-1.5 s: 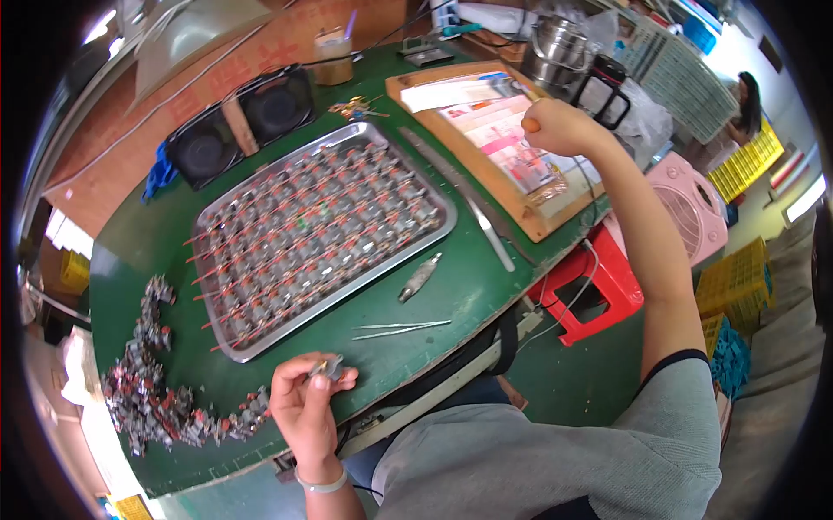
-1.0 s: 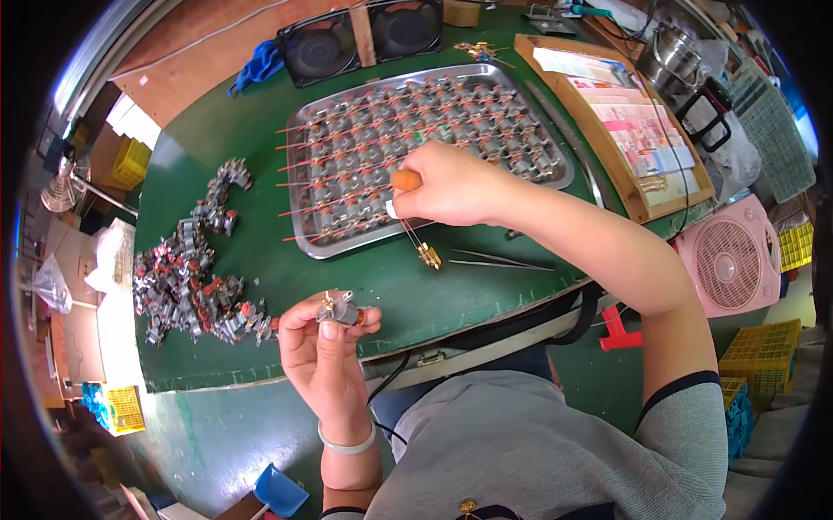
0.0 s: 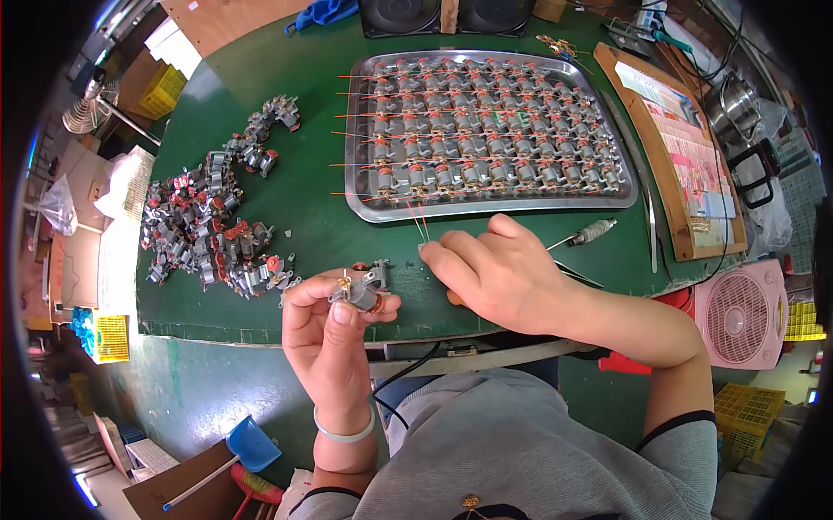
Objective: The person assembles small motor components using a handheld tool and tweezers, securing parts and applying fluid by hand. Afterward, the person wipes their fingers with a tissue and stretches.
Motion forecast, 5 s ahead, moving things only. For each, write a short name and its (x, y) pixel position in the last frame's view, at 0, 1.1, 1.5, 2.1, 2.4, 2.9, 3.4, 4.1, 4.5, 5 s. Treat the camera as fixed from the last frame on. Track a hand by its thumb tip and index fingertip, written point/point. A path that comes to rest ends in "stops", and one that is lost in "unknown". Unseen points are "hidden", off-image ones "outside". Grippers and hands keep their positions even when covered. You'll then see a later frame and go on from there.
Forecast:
orange-handled screwdriver: (456, 296) (541, 236) (537, 246) (546, 249) (550, 247) (578, 278) (508, 303) (510, 304) (516, 315) (510, 317)
grey motor component: (357, 290) (451, 280) (457, 268) (467, 268) (473, 265) (427, 254) (394, 238) (396, 245) (404, 258) (404, 260)
brass coil frame with red-tipped needle: (424, 239) (471, 262) (459, 253) (469, 252) (474, 257) (424, 247) (399, 232) (401, 237) (407, 248) (407, 250)
left hand: (340, 306)/(336, 284) (434, 288)/(429, 267) (443, 272)/(439, 253) (453, 271)/(451, 254) (459, 272)/(454, 253) (426, 269)/(406, 223) (372, 254)/(370, 214) (379, 265)/(367, 222) (384, 276)/(368, 227) (385, 284)/(364, 234)
right hand: (459, 282)/(442, 254) (498, 265)/(491, 229) (491, 260)/(486, 237) (494, 263)/(497, 234) (503, 267)/(504, 235) (601, 239)/(572, 254) (529, 326)/(521, 297) (560, 297)/(512, 298) (559, 292)/(524, 310) (533, 307)/(513, 328)

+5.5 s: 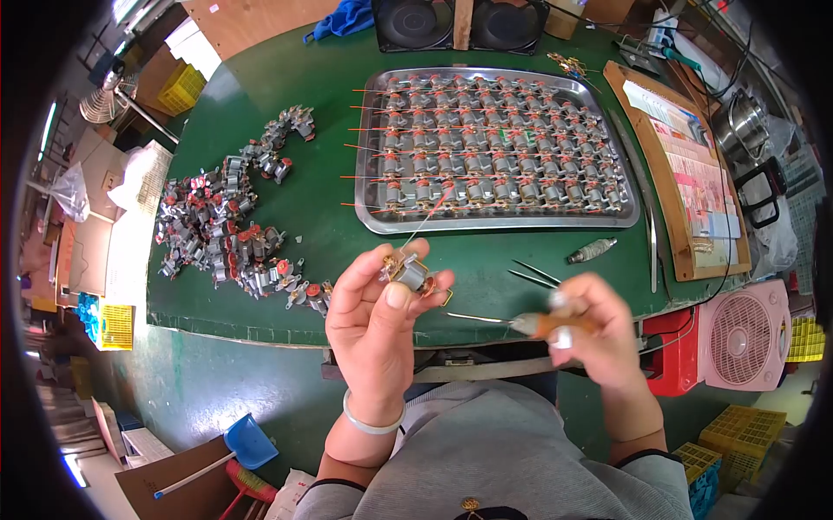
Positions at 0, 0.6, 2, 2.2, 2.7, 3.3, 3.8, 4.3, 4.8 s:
orange-handled screwdriver: (531, 324) (578, 250) (574, 240) (573, 246) (560, 246) (629, 261) (589, 287) (581, 309) (557, 330)
grey motor component: (410, 274) (497, 299) (498, 302) (497, 300) (497, 300) (500, 297) (501, 308) (500, 297) (506, 281)
brass coil frame with red-tipped needle: (413, 264) (500, 299) (500, 299) (500, 298) (499, 297) (499, 290) (499, 298) (496, 287) (497, 278)
left hand: (397, 292)/(384, 244) (493, 316)/(497, 285) (492, 315)/(492, 288) (491, 314)/(491, 287) (489, 314)/(489, 288) (488, 310)/(496, 279) (474, 293)/(495, 271) (469, 285)/(491, 268) (486, 293)/(476, 275)
right hand: (550, 333)/(553, 300) (599, 256)/(616, 178) (578, 228)/(583, 167) (579, 242)/(582, 171) (584, 239)/(573, 167) (599, 266)/(613, 234) (547, 283)/(535, 271) (531, 315)/(537, 286) (513, 310)/(521, 283)

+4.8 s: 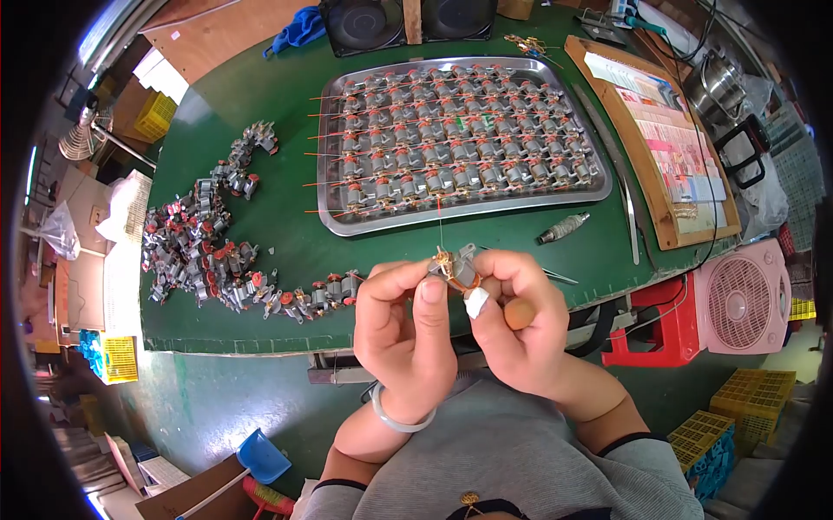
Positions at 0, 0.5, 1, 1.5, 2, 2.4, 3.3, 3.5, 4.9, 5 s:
orange-handled screwdriver: (519, 313) (509, 312) (525, 250) (524, 272) (558, 300) (533, 319) (548, 294) (519, 274) (570, 293) (567, 281)
grey motor component: (457, 269) (448, 256) (441, 253) (426, 252) (445, 256) (445, 254) (437, 257) (449, 258) (474, 266) (475, 269)
brass coil frame with red-tipped needle: (446, 266) (437, 254) (430, 251) (422, 262) (444, 264) (444, 261) (429, 263) (441, 264) (466, 270) (467, 273)
metal tweezers: (554, 274) (554, 274) (525, 265) (504, 259) (506, 272) (486, 274) (503, 273) (499, 255) (504, 301) (507, 304)
left hand: (434, 283)/(423, 265) (419, 269)/(416, 254) (407, 263)/(409, 252) (399, 276)/(403, 262) (433, 279)/(424, 263) (441, 281)/(428, 261) (446, 288)/(407, 253) (457, 289)/(420, 250) (471, 302)/(438, 258) (474, 306)/(439, 260)
right hand: (470, 298)/(475, 269) (460, 281)/(483, 253) (477, 275)/(462, 270) (521, 271)/(532, 252) (511, 300)/(513, 264) (513, 297)/(506, 268) (527, 297)/(518, 272) (522, 274)/(524, 254) (526, 311)/(506, 300) (531, 312)/(508, 308)

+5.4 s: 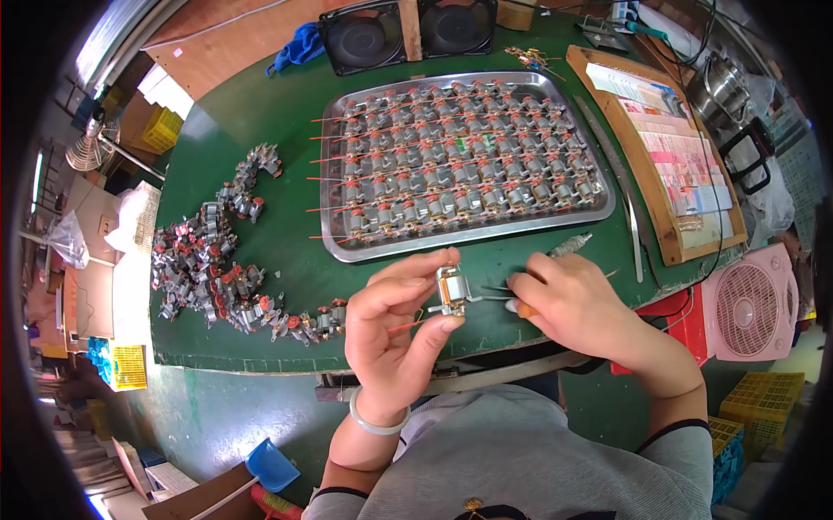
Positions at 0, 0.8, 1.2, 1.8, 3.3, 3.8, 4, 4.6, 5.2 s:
orange-handled screwdriver: (527, 308) (548, 76) (539, 81) (362, 316) (348, 337) (421, 343) (417, 342) (427, 270) (448, 269)
grey motor component: (453, 289) (531, 74) (534, 92) hidden hidden hidden hidden hidden hidden
grey motor component: hidden hidden hidden hidden (311, 322) (258, 323) (265, 321) (367, 313) (370, 293)
brass coil frame with red-tipped needle: hidden (415, 308) (415, 308) hidden hidden (356, 316) (353, 309) (363, 302) (360, 288)
metal tweezers: (501, 294) (541, 302) stops
left hand: (461, 320)/(416, 284) (396, 300)/(347, 246) (323, 331)/(312, 298) (332, 338)/(318, 301) (306, 324)/(284, 306) (253, 335)/(244, 308) (253, 332)/(250, 310) (355, 315)/(350, 297) (362, 304)/(349, 280)
right hand: (524, 310)/(525, 289) (556, 81)/(544, 70) (540, 87)/(536, 82) (363, 342)/(357, 294) (330, 335)/(328, 318) (418, 336)/(377, 314) (422, 333)/(372, 310) (388, 307)/(381, 251) (399, 290)/(404, 246)

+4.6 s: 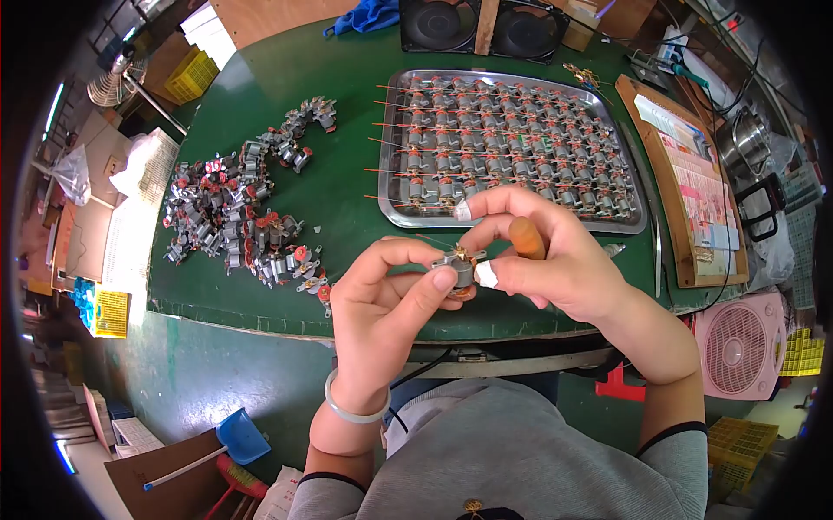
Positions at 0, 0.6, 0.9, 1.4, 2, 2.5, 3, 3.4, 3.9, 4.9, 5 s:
orange-handled screwdriver: (526, 238) (543, 240) (563, 290) (524, 296) (517, 285) (511, 293) (515, 290) (525, 302) (628, 260) (572, 269) (565, 283)
grey motor component: (456, 272) (461, 252) (440, 248) (408, 222) (408, 216) (403, 225) (408, 228) (425, 236) (449, 248) (430, 238) (431, 238)
brass coil frame with red-tipped needle: (463, 257) (460, 243) (441, 239) (415, 217) (416, 210) (410, 215) (411, 217) (428, 225) (449, 238) (423, 232) (422, 233)
left hand: (443, 272)/(437, 254) (452, 261)/(440, 236) (432, 256)/(420, 231) (380, 238)/(385, 197) (389, 231)/(387, 195) (386, 243)/(375, 202) (391, 246)/(380, 203) (409, 255)/(396, 211) (433, 254)/(434, 219) (429, 253)/(417, 215) (426, 253)/(414, 215)
right hand: (488, 266)/(474, 214) (493, 254)/(502, 212) (558, 256)/(559, 233) (541, 316)/(540, 284) (530, 315)/(526, 274) (551, 289)/(530, 271) (536, 299)/(530, 283) (553, 283)/(523, 316) (628, 259)/(637, 209) (568, 291)/(610, 258) (569, 296)/(604, 264)

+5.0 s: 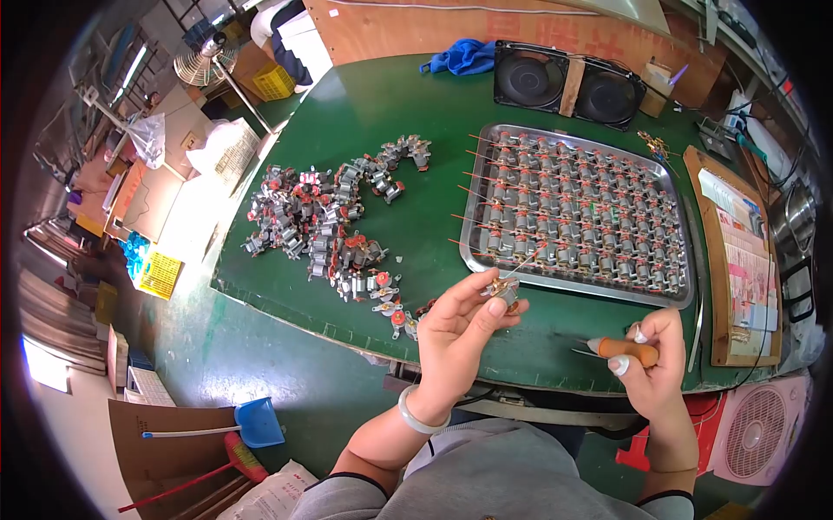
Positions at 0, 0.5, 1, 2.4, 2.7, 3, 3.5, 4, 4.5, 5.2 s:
orange-handled screwdriver: (607, 347) (585, 361) (571, 348) (608, 301) (601, 292) (595, 287) (591, 288) (592, 287) (599, 291) (646, 320)
grey motor component: (504, 291) (495, 282) (493, 274) (543, 332) (540, 332) (541, 333) (540, 335) (541, 333) stops
brass coil frame with red-tipped needle: (498, 286) (500, 277) (499, 269) (544, 330) (543, 330) (543, 330) (542, 333) (543, 331) (542, 329) (545, 322)
left hand: (498, 303)/(493, 268) (476, 292)/(480, 259) (473, 283)/(480, 253) (532, 343)/(540, 316) (533, 342)/(541, 319) (530, 342)/(538, 321) (534, 346)/(542, 321) (535, 343)/(540, 320) (531, 341)/(539, 318) (537, 334)/(542, 305)
right hand: (607, 359)/(642, 336) (597, 383)/(602, 347) (582, 367)/(585, 343) (626, 308)/(654, 238) (625, 299)/(631, 230) (619, 285)/(618, 225) (612, 283)/(613, 225) (617, 279)/(618, 215) (618, 275)/(626, 215) (659, 290)/(659, 281)

